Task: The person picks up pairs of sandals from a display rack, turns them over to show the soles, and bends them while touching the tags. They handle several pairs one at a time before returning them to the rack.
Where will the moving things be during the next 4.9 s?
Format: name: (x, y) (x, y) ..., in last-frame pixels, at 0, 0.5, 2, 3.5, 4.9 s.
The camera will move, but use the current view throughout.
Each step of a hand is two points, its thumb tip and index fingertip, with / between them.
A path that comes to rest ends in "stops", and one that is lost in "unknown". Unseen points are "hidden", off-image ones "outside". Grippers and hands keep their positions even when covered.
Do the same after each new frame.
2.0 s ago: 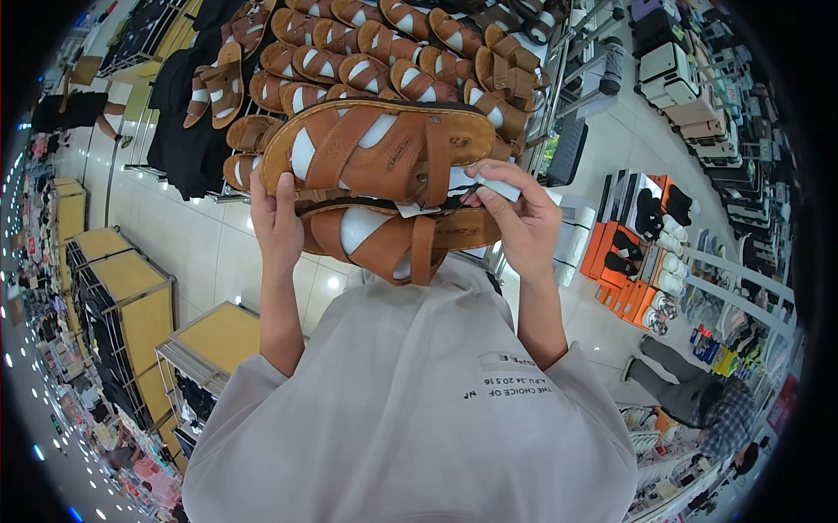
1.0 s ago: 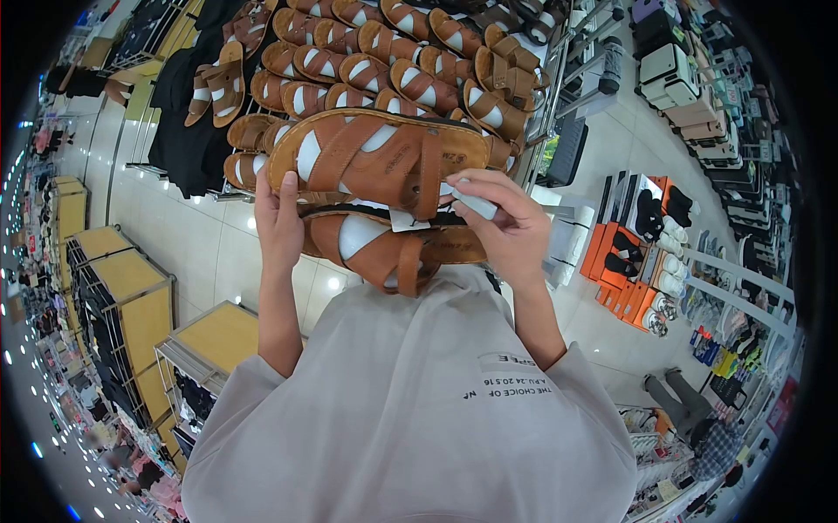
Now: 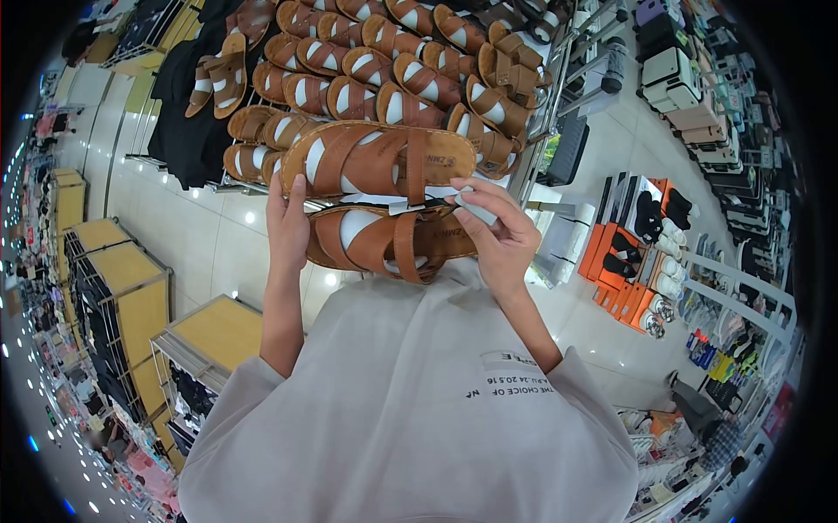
pair of reddish-brown cross-strap sandals: (382, 199) (376, 173) (363, 169) (370, 189) (372, 192)
left hand: (298, 176)/(301, 163) (286, 162)/(283, 143) (273, 153)/(261, 135) (291, 163)/(288, 143) (290, 164)/(288, 143)
right hand: (461, 214)/(461, 195) (460, 209)/(471, 187) (444, 217)/(440, 205) (446, 210)/(451, 202) (431, 217)/(432, 183)

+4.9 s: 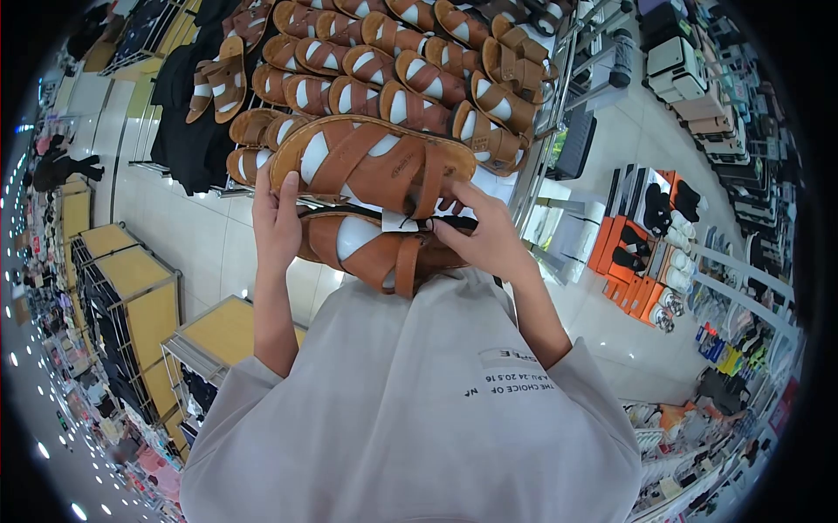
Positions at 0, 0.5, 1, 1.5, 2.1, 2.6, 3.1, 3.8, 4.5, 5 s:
left hand: (292, 173)/(289, 151) (289, 173)/(288, 155) (293, 171)/(290, 151) (292, 173)/(289, 155) (293, 174)/(288, 154) (294, 175)/(291, 155) (300, 175)/(297, 156) (299, 174)/(301, 160) (310, 182)/(304, 168) (305, 191)/(306, 173)
right hand: (438, 225)/(439, 188) (450, 205)/(440, 179) (453, 222)/(448, 196) (448, 231)/(446, 207) (433, 246)/(426, 233) (436, 237)/(432, 229) (446, 223)/(443, 214) (467, 204)/(429, 206) (470, 191)/(479, 158) (457, 207)/(474, 159)

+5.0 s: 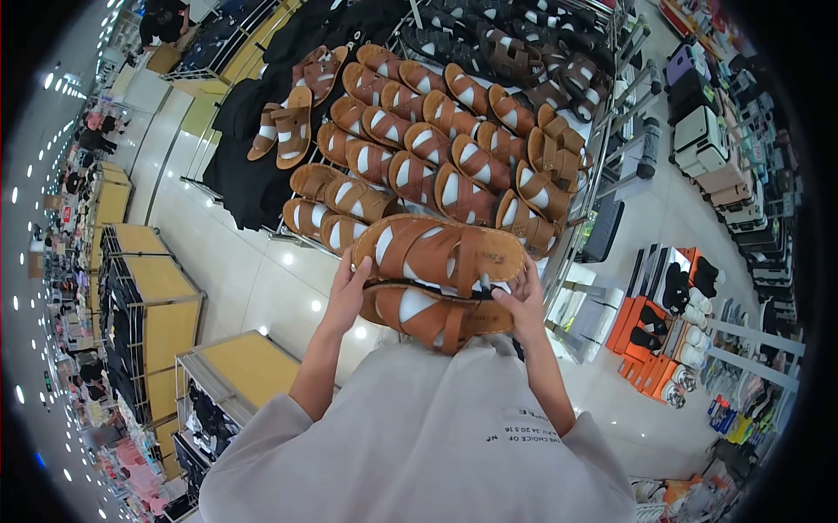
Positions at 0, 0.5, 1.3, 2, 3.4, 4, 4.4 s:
pair of reddish-brown cross-strap sandals: (436, 278) (439, 288) (379, 358) (396, 275) (251, 178) (238, 173) (238, 173)
pair of tan cross-strap sandals: (354, 209) (354, 209) (354, 209) (354, 209) (354, 209) (330, 210) (286, 195)
left hand: (367, 258)/(368, 240) (327, 262)/(367, 249) (211, 291)/(258, 312) (252, 226)/(317, 203) (225, 200)/(231, 203) (327, 204)/(321, 197) (282, 190)/(287, 181)
right hand: (496, 291)/(515, 249) (506, 283)/(525, 252) (492, 395)/(496, 461) (487, 282)/(517, 239) (383, 259)/(396, 248) (364, 225)/(372, 221) (310, 233)/(329, 216)

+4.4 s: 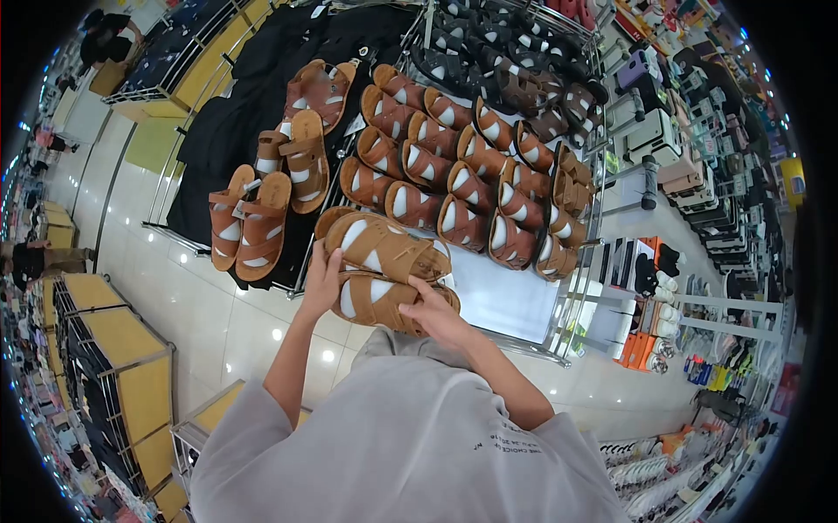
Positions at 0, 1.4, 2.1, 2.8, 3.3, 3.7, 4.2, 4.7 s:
pair of tan cross-strap sandals: (386, 271) (422, 379) (429, 368) (424, 376) (428, 350) (424, 292) stops
left hand: (337, 251)/(334, 237) (310, 349)/(389, 333) (312, 417)/(353, 322) (294, 437)/(347, 366) (295, 360)/(366, 287) (337, 260)/(363, 254) (354, 266)/(370, 263) (356, 269)/(369, 271)
right hand: (402, 306)/(402, 279) (501, 377)/(530, 336) (547, 410)/(583, 385) (562, 422)/(583, 411) (518, 326)/(537, 285) (481, 273)/(483, 254) (496, 269)/(484, 263) (491, 263)/(477, 262)

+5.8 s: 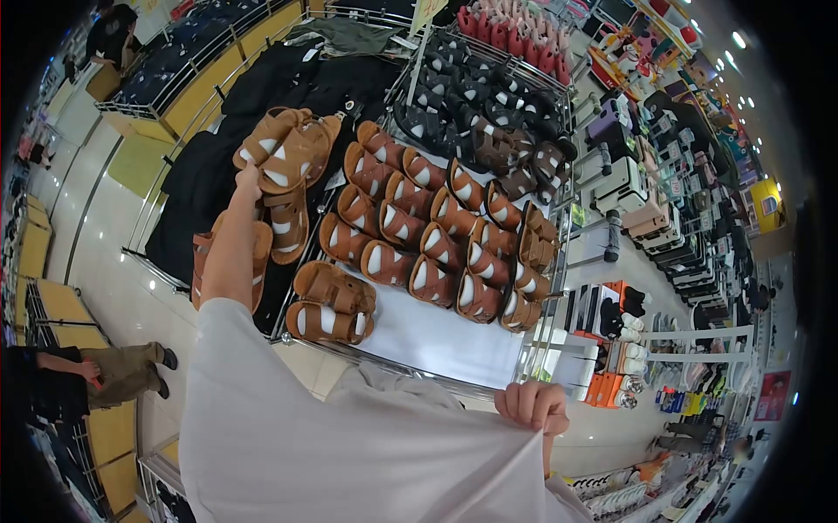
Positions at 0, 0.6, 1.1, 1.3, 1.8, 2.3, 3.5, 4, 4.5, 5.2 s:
pair of tan cross-strap sandals: (288, 150) (306, 164) stops
pair of tan wide-strap sandals: (331, 303) (331, 303) (338, 304) (336, 305) (373, 334) (398, 349) (393, 403) (392, 404) (391, 401) (370, 336)
left hand: (252, 156)/(256, 164) (286, 224)/(290, 223) (310, 285)/(292, 275) (304, 282)/(294, 275) (306, 296)/(312, 292) (310, 307)/(332, 303) (253, 407)/(307, 379) (255, 400)/(314, 369) (251, 393)/(310, 362) (312, 323)/(317, 316)
right hand: (541, 432)/(534, 430) (510, 334)/(508, 331) (437, 336)/(436, 333) (432, 348)/(431, 344) (442, 324)/(429, 311) (454, 350)/(461, 327) (482, 428)/(485, 431) (475, 421)/(480, 420) (473, 414)/(478, 414) (417, 310)/(414, 311)

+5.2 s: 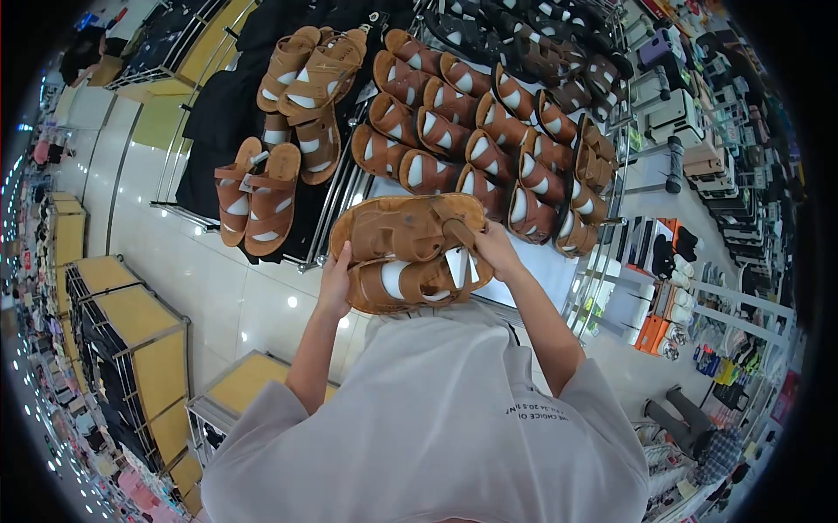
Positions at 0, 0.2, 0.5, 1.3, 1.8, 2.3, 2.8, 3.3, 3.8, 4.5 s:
pair of tan wide-strap sandals: (410, 255) (355, 198) (263, 112) (272, 106) stops
pair of tan sandals with dark badge: (581, 218) (581, 218) (581, 218) (581, 218) (581, 218) (583, 218) (575, 243) (491, 238) (444, 251) (448, 297)
left hand: (344, 244)/(351, 236) (291, 218)/(298, 209) (224, 145)/(230, 142) (259, 134)/(248, 147) (364, 227)/(366, 219) (404, 269)/(397, 255) (485, 268)/(486, 248) (429, 217)/(436, 217) (350, 230)/(363, 215) (278, 230)/(362, 223)
right hand: (463, 225)/(459, 226) (486, 221)/(475, 223) (481, 255)/(474, 255) (481, 268)/(479, 264) (558, 260)/(560, 256) (592, 215)/(593, 216) (585, 258)/(586, 252) (515, 273)/(517, 256) (517, 256)/(499, 242) (508, 304)/(532, 268)

